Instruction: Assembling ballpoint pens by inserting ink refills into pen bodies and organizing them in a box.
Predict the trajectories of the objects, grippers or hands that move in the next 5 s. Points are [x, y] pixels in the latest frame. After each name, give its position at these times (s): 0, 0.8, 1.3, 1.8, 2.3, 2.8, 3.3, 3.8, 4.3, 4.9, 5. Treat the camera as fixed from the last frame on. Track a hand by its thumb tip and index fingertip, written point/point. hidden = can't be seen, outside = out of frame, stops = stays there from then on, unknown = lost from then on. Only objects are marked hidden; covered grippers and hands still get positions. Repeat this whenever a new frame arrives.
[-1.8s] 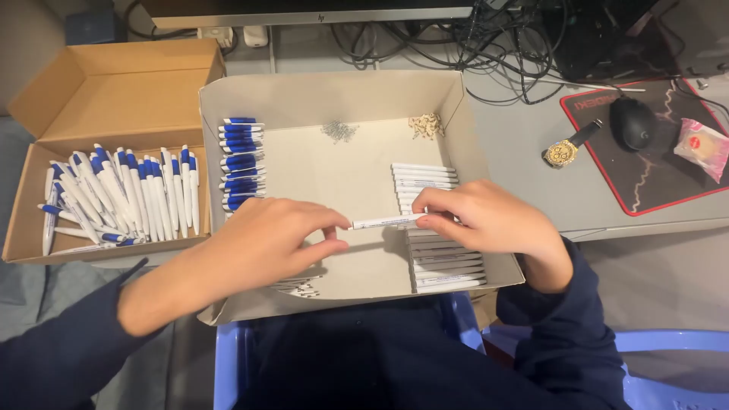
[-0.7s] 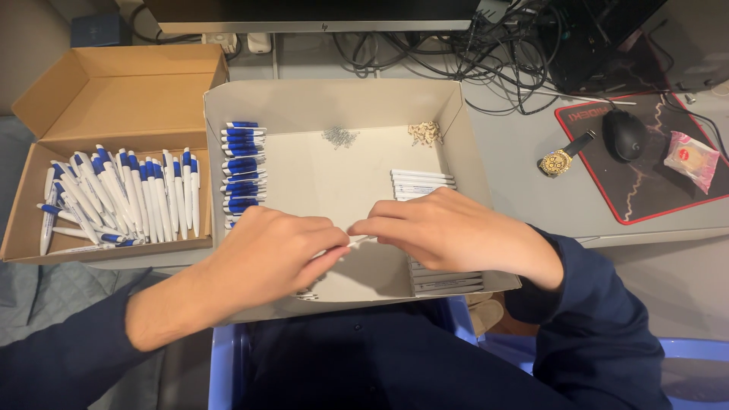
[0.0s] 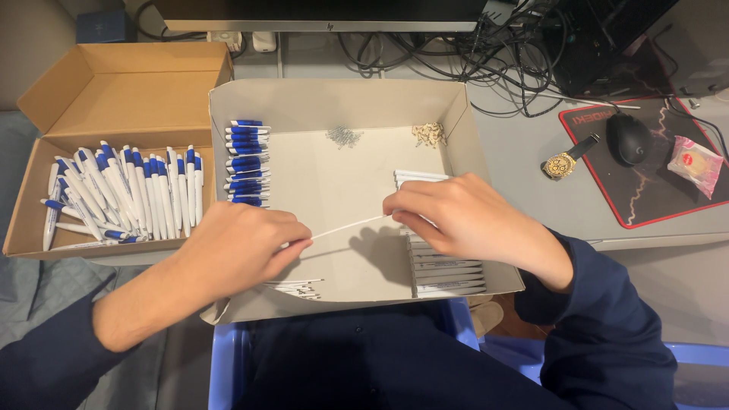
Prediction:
white pen barrel: [421, 211] [431, 200] [432, 204] [429, 201] [424, 205] [412, 218] [408, 224] [409, 226] [412, 223] [437, 233] [439, 235]
thin white ink refill: [345, 228] [287, 260] [287, 275] [290, 287] [288, 285] hidden hidden hidden hidden hidden hidden
left hand: [299, 241]/[294, 250] [254, 244]/[247, 245] [276, 266]/[277, 258] [277, 286]/[275, 284] [336, 239]/[339, 228] [370, 231]/[374, 241] [370, 237]/[373, 251] [372, 240]/[377, 250] [364, 233]/[373, 244] [331, 134]/[321, 148] [327, 131]/[318, 141]
right hand: [399, 211]/[394, 218] [409, 196]/[402, 199] [406, 204]/[402, 208] [416, 202]/[396, 203] [405, 211]/[398, 206] [400, 222]/[396, 221] [405, 225]/[391, 228] [404, 225]/[396, 225] [408, 227]/[400, 224] [430, 238]/[426, 236] [433, 241]/[427, 238]

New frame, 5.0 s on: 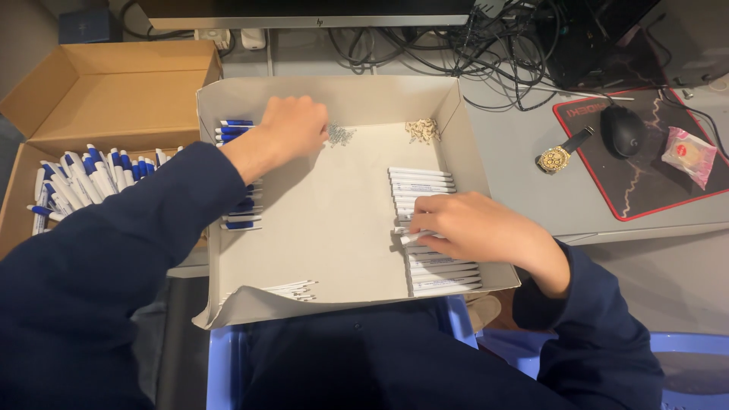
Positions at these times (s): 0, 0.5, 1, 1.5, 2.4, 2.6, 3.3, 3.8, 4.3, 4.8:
white and blue ballpoint pen: [188, 197] [188, 197] [188, 197] [188, 197] [188, 197] [188, 197] [200, 190] [198, 186] [187, 182] [223, 195]
left hand: [318, 130]/[310, 140] [323, 129]/[319, 124] [218, 131]/[211, 136] [141, 196]/[142, 201] [193, 205]/[182, 202] [194, 206]/[184, 204] [201, 197]/[188, 199] [200, 194]/[192, 217] [192, 193]/[196, 212] [283, 223]/[289, 202]
right hand: [426, 239]/[421, 237] [427, 243]/[423, 240] [425, 243]/[422, 240] [424, 226]/[420, 226] [417, 223]/[415, 224] [418, 225]/[395, 222] [430, 226]/[400, 233] [419, 226]/[400, 228] [416, 221]/[399, 226] [401, 216]/[387, 207]

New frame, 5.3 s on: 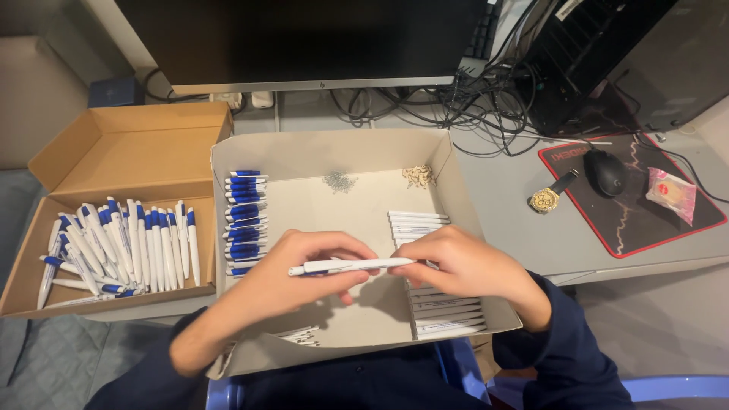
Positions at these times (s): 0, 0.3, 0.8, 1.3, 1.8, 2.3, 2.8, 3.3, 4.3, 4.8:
white and blue ballpoint pen: [351, 265] [367, 272] stops
left hand: [368, 279]/[379, 263] [306, 290]/[320, 277] [319, 297]/[327, 281] [321, 290]/[329, 273] [319, 291]/[329, 277] [319, 287]/[331, 283] stops
right hand: [393, 269]/[408, 282] [413, 275]/[421, 286] [407, 278]/[427, 296] [412, 267]/[420, 286] [412, 265]/[422, 288] [412, 266]/[420, 285] [411, 267]/[408, 281] stops

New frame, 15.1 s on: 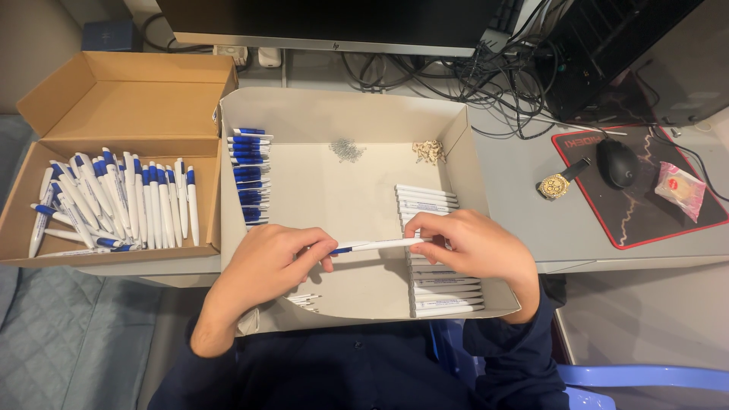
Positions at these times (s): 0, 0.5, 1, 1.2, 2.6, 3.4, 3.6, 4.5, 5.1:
left hand: [328, 241]/[328, 269] [336, 261]/[343, 227] [330, 253]/[337, 238] [330, 253]/[337, 241] [335, 260]/[337, 241] [331, 248]/[339, 249] [330, 245]/[336, 255] [330, 237]/[326, 267] [330, 248]/[338, 239]

